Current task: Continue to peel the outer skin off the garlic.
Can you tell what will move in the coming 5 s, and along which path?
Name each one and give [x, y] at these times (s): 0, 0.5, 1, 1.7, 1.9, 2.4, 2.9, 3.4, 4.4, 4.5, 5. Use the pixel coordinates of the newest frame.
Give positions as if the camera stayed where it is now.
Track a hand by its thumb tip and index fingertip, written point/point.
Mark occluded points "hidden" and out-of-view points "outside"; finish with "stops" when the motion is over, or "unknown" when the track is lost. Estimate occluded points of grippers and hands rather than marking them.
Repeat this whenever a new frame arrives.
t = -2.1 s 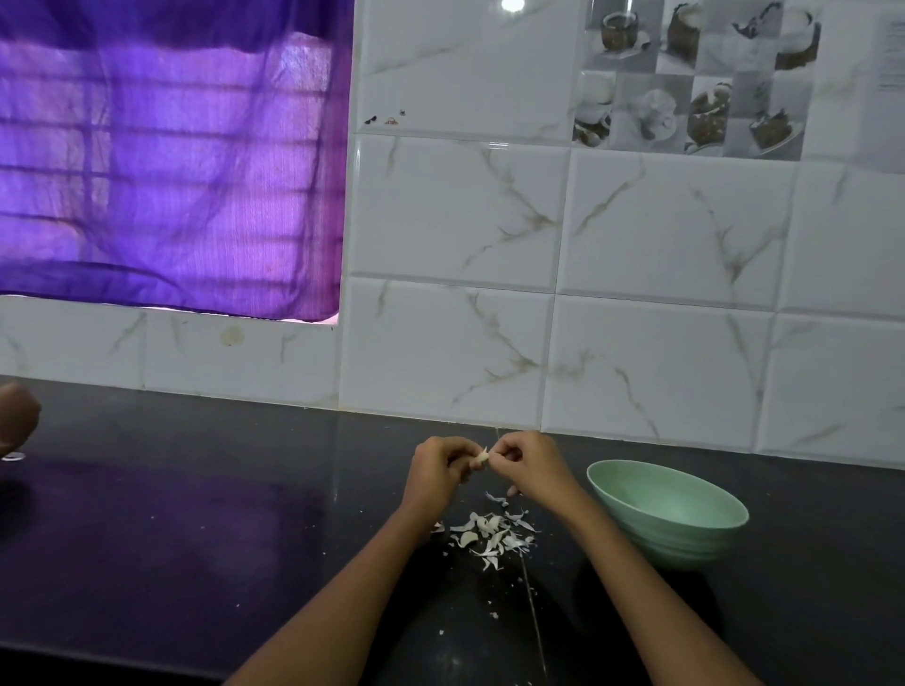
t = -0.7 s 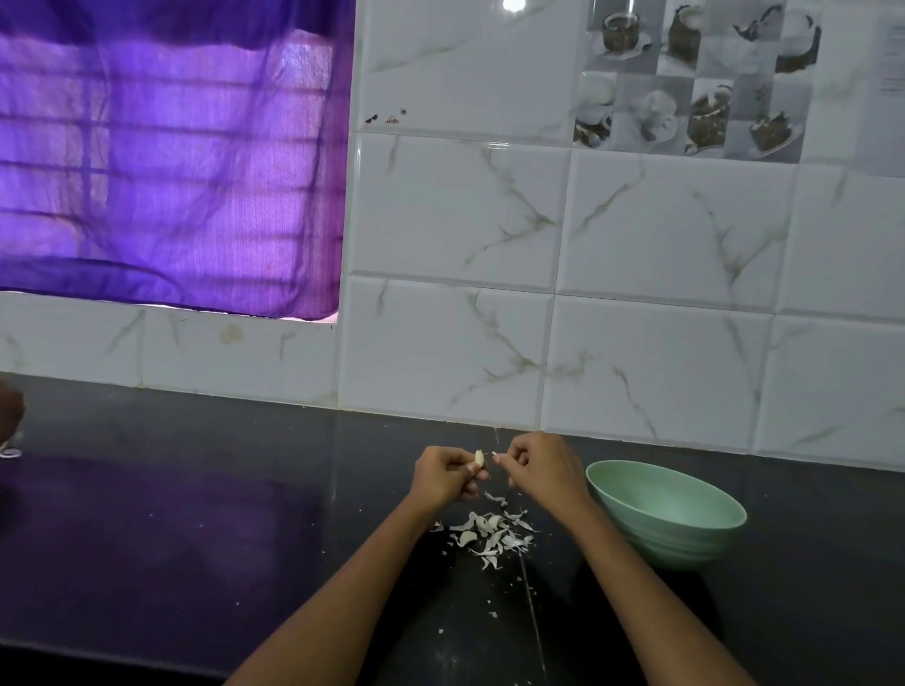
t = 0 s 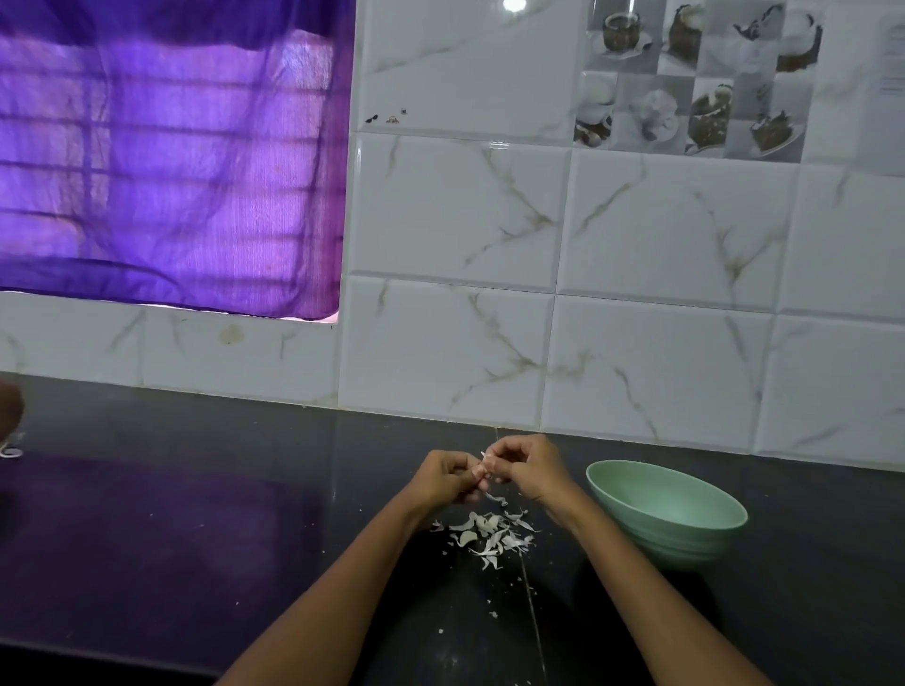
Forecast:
left hand: [484, 468]/[489, 481] [483, 463]/[489, 478] [479, 458]/[485, 466] [480, 464]/[487, 459] [477, 472]/[487, 462] [491, 471]/[494, 465] [481, 453]/[477, 452] [481, 456]/[489, 452] [462, 447]/[467, 449] [476, 454]/[480, 466] [493, 471]/[491, 476]
right hand: [483, 461]/[484, 461] [487, 460]/[486, 459] [488, 448]/[484, 450] [487, 458]/[487, 453] [491, 462]/[495, 458] [508, 471]/[504, 462] [506, 458]/[505, 454] [486, 465]/[491, 432] [484, 468]/[489, 460] [486, 471]/[485, 464] [486, 475]/[484, 468]

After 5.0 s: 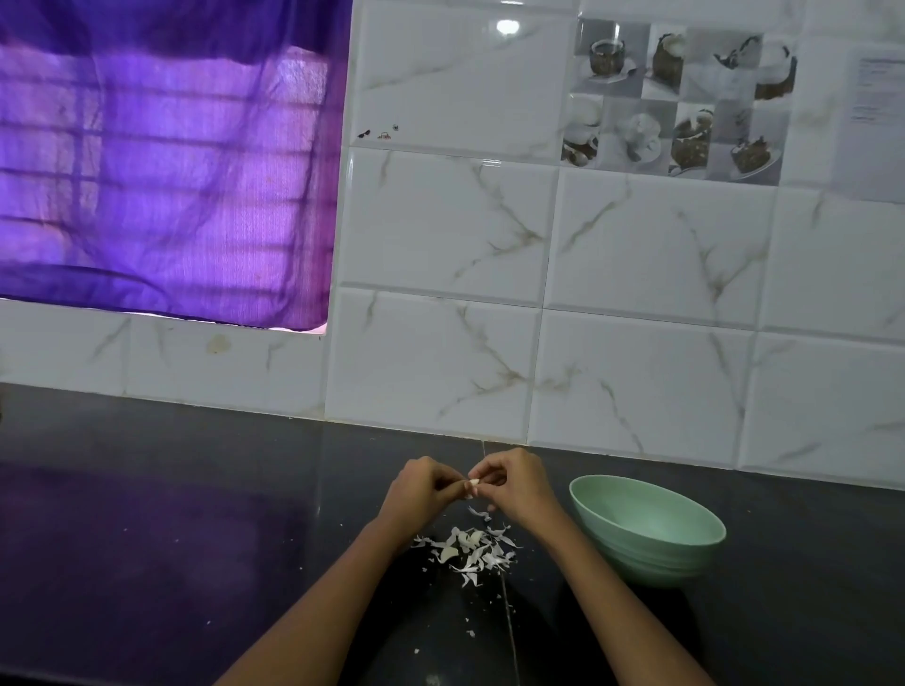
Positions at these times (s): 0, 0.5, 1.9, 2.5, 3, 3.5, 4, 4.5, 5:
left hand: [476, 486]/[473, 490] [475, 488]/[472, 495] [463, 476]/[464, 479] [464, 477]/[466, 477] [471, 485]/[469, 478] [459, 479]/[468, 483] [462, 485]/[470, 493] [462, 482]/[468, 490] [455, 476]/[463, 493]
right hand: [468, 489]/[467, 482] [472, 490]/[468, 484] [474, 482]/[476, 472] [465, 471]/[467, 477] [471, 469]/[471, 479] [485, 480]/[469, 450] [476, 485]/[467, 462] [479, 486]/[471, 464] [499, 472]/[486, 465]

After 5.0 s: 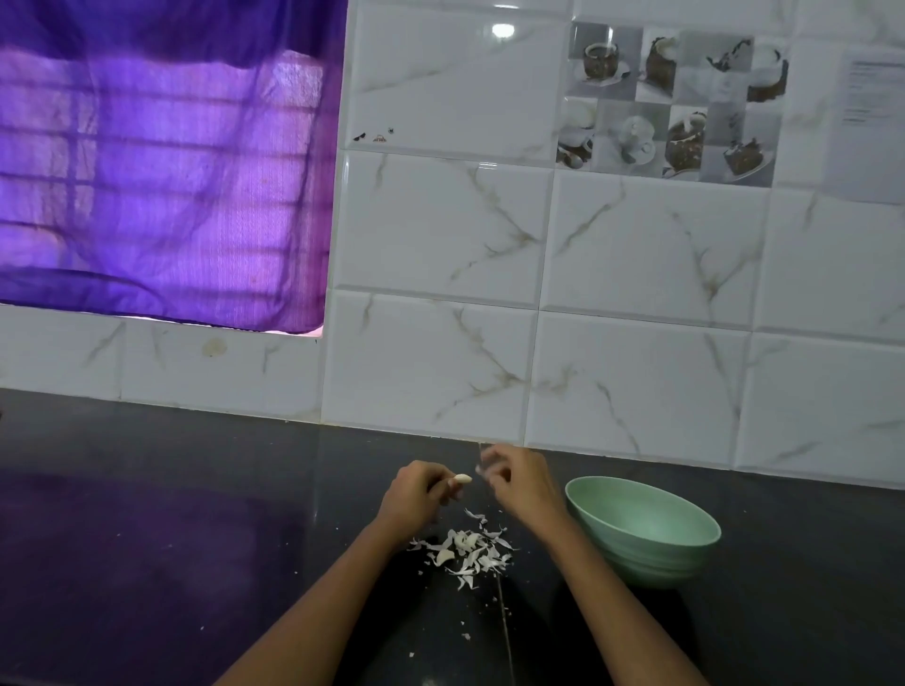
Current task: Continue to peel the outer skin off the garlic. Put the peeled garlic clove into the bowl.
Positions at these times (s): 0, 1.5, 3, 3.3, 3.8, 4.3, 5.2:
small white garlic clove: [461, 480] [468, 470] [466, 461] [473, 467] [556, 421] [641, 474] hidden
light green bowl: [642, 529] [642, 529] [642, 529] [642, 529] [642, 529] [628, 516] [611, 516]
left hand: [452, 479]/[460, 495] [470, 478]/[475, 471] [466, 466]/[467, 469] [452, 443]/[456, 473] [523, 450]/[511, 489] [579, 539]/[584, 525] [440, 501]/[430, 480]
right hand: [495, 474]/[482, 468] [470, 467]/[475, 474] [467, 460]/[462, 447] [477, 451]/[462, 465] [560, 419]/[552, 426] [642, 478]/[632, 476] [473, 532]/[458, 528]

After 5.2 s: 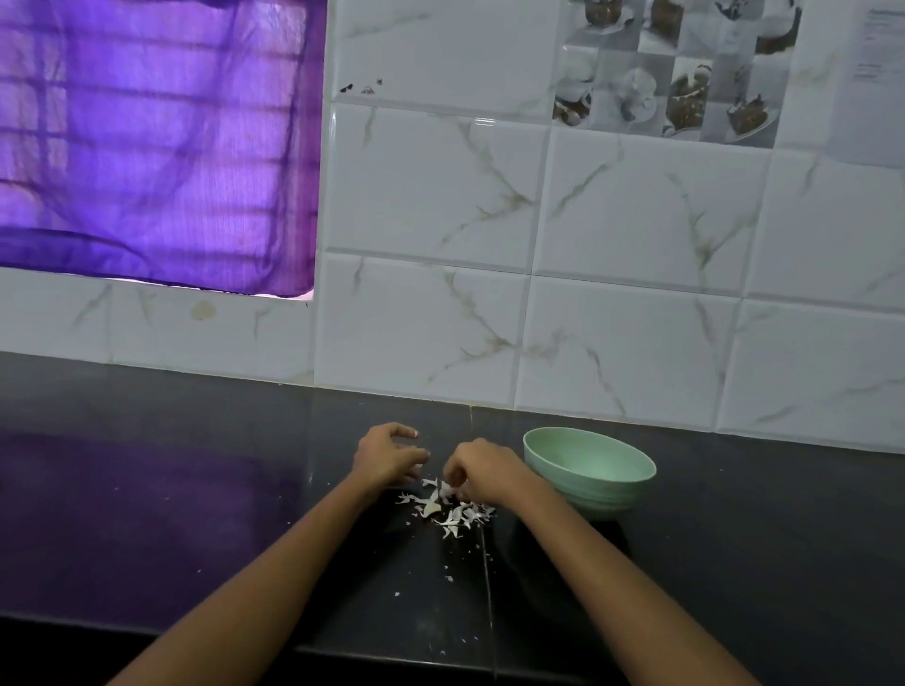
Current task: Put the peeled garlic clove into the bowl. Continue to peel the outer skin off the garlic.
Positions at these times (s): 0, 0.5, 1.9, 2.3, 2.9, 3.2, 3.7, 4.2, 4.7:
small white garlic clove: hidden hidden hidden hidden [439, 423] [441, 414] [438, 425] [436, 422] [400, 409]
left hand: [426, 458]/[418, 439] [451, 443]/[443, 451] [430, 436]/[420, 430] [420, 434]/[419, 418] [438, 434]/[442, 417] [446, 419]/[451, 412] [441, 421]/[453, 423] [437, 422]/[450, 424] [401, 403]/[415, 403]
right hand: [458, 486]/[443, 483] [448, 450]/[446, 444] [463, 422]/[454, 424] [450, 451]/[437, 457] [444, 421]/[442, 419] [444, 411]/[449, 416] [443, 421]/[440, 418] [449, 420]/[444, 422] [449, 439]/[438, 440]

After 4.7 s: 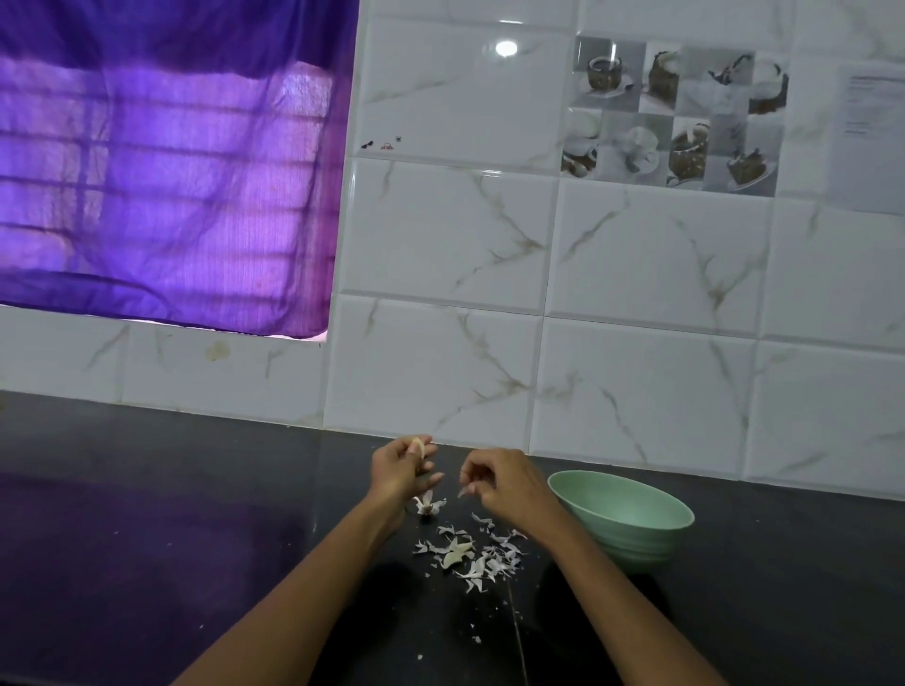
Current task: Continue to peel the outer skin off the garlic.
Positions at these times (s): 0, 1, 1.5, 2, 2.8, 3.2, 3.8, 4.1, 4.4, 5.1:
small white garlic clove: [419, 450] [469, 475] [469, 471] [462, 460] [469, 467] [464, 454] [455, 455] [459, 456] [467, 466] [469, 459]
left hand: [419, 443]/[433, 443] [471, 482]/[463, 473] [471, 485]/[460, 474] [464, 477]/[460, 463] [463, 473]/[474, 477] [465, 457]/[470, 469] [451, 452]/[452, 457] [460, 464]/[457, 457] [477, 478]/[469, 470] [466, 473]/[464, 462]
right hand: [470, 483]/[459, 483] [470, 471]/[476, 480] [477, 480]/[475, 486] [479, 468]/[471, 462] [466, 465]/[474, 476] [464, 454]/[472, 470] [486, 469]/[468, 470] [486, 465]/[480, 476] [472, 454]/[473, 477] [479, 461]/[475, 470]

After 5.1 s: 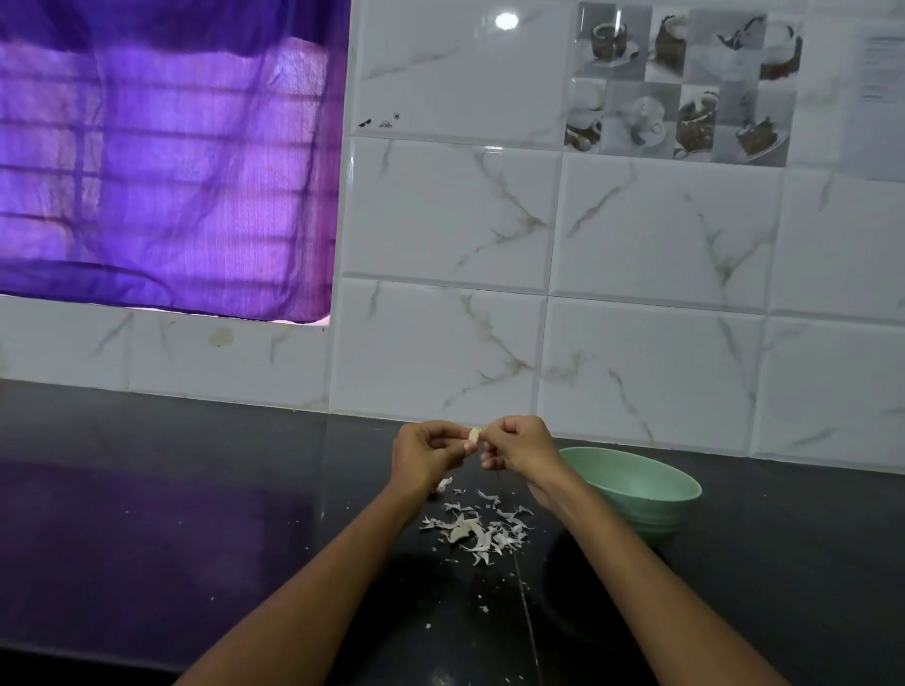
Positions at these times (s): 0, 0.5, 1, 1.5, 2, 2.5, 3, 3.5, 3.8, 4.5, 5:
left hand: [471, 449]/[469, 439] [461, 442]/[459, 434] [475, 448]/[475, 441] [473, 453]/[476, 444] [462, 448]/[467, 445] [468, 442]/[475, 450] [453, 434]/[460, 440] [467, 443]/[469, 449] [467, 444]/[473, 450] [465, 450]/[472, 451] [461, 462]/[460, 448]
right hand: [484, 437]/[480, 446] [510, 436]/[493, 432] [473, 435]/[475, 446] [478, 445]/[482, 457] [485, 443]/[475, 431] [470, 448]/[472, 449] [486, 446]/[472, 445] [469, 444]/[472, 447] [471, 445]/[478, 452] [490, 426]/[479, 436] [482, 450]/[475, 430]

